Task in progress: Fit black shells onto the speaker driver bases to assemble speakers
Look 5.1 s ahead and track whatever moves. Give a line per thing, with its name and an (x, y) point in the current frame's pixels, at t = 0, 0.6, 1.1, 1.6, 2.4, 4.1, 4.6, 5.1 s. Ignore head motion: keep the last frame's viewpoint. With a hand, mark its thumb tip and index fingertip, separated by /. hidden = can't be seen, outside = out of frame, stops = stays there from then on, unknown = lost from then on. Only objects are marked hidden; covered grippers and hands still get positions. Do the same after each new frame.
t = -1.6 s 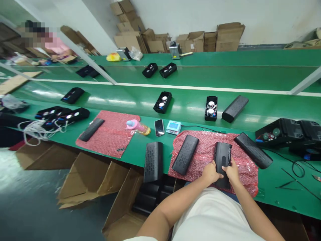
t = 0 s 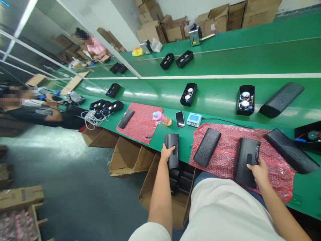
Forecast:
assembled black speaker: (247, 162) (249, 162) (246, 163) (247, 164) (247, 162) (237, 104) (246, 106) (246, 106)
speaker driver base: (246, 100) (246, 100) (246, 100) (246, 100) (246, 100) (246, 100) (265, 87) hidden
right hand: (247, 163)/(251, 154) (246, 163)/(252, 154) (246, 163)/(252, 154) (246, 163)/(252, 153) (250, 157)/(256, 153) (232, 96)/(237, 90) (262, 99)/(285, 93) unknown

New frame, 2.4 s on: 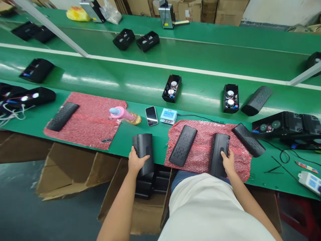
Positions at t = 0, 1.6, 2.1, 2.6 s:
assembled black speaker: (219, 155) (211, 102) (218, 104) (218, 104)
speaker driver base: (231, 98) (231, 98) (235, 88) hidden
left hand: (148, 155)/(131, 147) (141, 157)/(129, 149) unknown
right hand: (222, 152)/(227, 148) (207, 94)/(211, 89) (232, 99)/(247, 95) unknown

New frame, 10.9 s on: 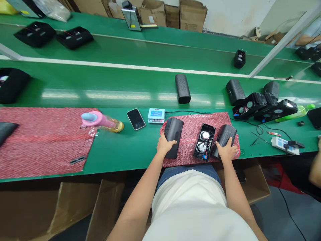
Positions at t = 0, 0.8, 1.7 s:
right hand: (217, 141)/(232, 138) (226, 142)/(228, 141) (220, 150)/(227, 146)

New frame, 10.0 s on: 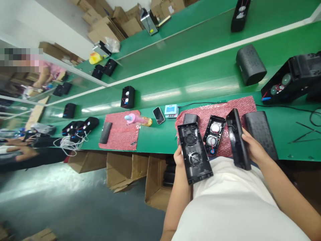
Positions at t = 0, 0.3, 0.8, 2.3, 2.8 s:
black speaker shell: (195, 152) (160, 149) (155, 140) (154, 138) (153, 138)
black speaker shell: (238, 139) (217, 135) (210, 133) stops
left hand: (175, 144)/(191, 140) (148, 141)/(163, 136) (148, 133)/(159, 133) (149, 131)/(158, 131) (148, 131)/(156, 131)
right hand: (239, 134)/(235, 127) (211, 135)/(224, 125) (204, 131)/(218, 124) stops

